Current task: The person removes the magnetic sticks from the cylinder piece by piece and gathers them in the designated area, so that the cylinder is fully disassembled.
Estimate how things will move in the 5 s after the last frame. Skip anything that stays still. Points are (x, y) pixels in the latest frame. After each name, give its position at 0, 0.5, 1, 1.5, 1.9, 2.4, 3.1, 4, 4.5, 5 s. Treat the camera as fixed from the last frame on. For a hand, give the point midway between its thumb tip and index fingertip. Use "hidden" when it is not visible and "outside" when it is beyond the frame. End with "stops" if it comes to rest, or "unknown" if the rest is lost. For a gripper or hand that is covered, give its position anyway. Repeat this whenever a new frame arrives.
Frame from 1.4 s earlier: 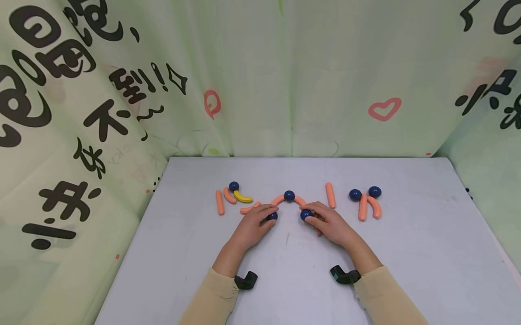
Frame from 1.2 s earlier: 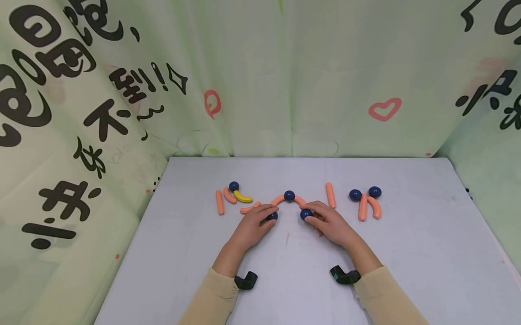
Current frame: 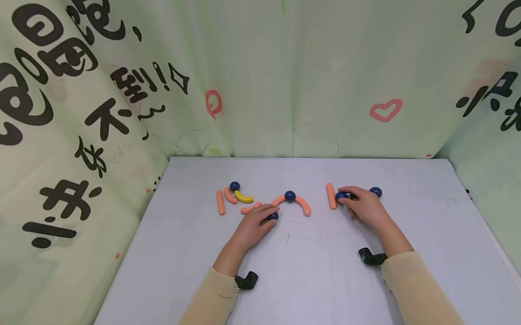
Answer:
dark blue magnetic ball: (341, 197) (341, 197) (341, 198) (341, 198) (341, 198) (341, 198) (341, 198) (350, 194) (356, 188) (356, 188)
curved pink magnetic stick: (304, 204) (304, 204) (304, 204) (304, 204) (303, 206) (303, 206) (303, 206) (320, 200) (324, 199) hidden
dark blue magnetic ball: (356, 196) (356, 196) (356, 196) (356, 196) (356, 196) (356, 196) (356, 196) (359, 189) (364, 180) (364, 180)
right hand: (343, 194) (344, 194) (340, 189) (314, 194) (302, 196) (301, 197) (301, 197) (320, 190) (323, 189) (317, 185)

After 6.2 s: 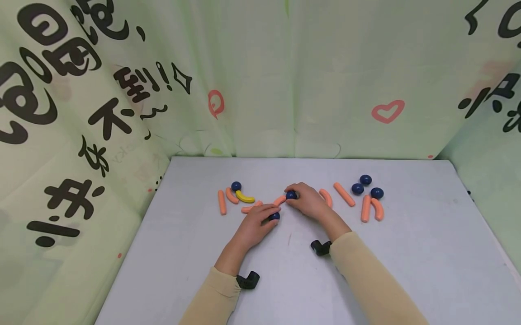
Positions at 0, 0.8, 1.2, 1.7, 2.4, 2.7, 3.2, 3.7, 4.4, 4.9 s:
dark blue magnetic ball: (291, 195) (292, 195) (293, 194) (304, 192) (316, 190) stops
right hand: (291, 194) (292, 195) (295, 193) (305, 190) (317, 188) (319, 188) (320, 187) (308, 185) (288, 198) (285, 200)

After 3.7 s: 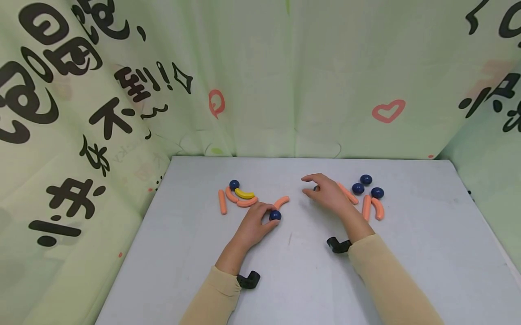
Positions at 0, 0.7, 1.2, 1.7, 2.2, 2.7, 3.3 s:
curved pink magnetic stick: (282, 201) (281, 201) (281, 201) (281, 202) (281, 202) (289, 196) (297, 195)
right hand: (308, 185) (289, 198) (285, 200) (286, 200) (286, 199) (295, 194) (303, 194)

